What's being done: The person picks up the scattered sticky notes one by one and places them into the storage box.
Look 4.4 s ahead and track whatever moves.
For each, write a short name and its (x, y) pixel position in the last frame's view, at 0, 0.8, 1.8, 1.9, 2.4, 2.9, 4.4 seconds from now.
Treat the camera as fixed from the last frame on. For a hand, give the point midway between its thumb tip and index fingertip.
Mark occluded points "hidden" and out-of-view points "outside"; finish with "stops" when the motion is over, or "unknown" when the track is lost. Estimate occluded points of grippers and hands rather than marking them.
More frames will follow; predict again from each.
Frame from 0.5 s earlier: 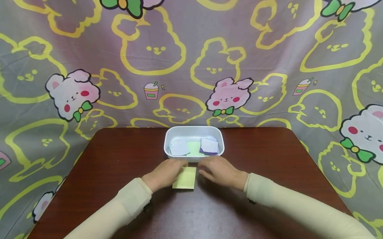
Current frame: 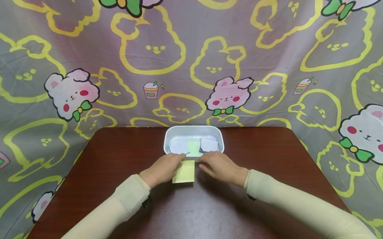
yellow sticky note pad: (184, 171) (183, 163) (181, 152) (181, 152) (181, 146) (180, 143) (181, 142)
left hand: (182, 164) (180, 156) (178, 145) (177, 145) (177, 139) (177, 135) (178, 134)
right hand: (199, 165) (198, 161) (198, 155) (198, 155) (199, 151) (200, 148) (198, 143)

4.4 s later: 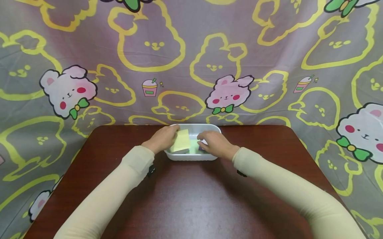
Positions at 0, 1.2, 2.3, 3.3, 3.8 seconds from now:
left hand: (177, 133) (178, 137) (177, 139) (180, 141) (180, 142)

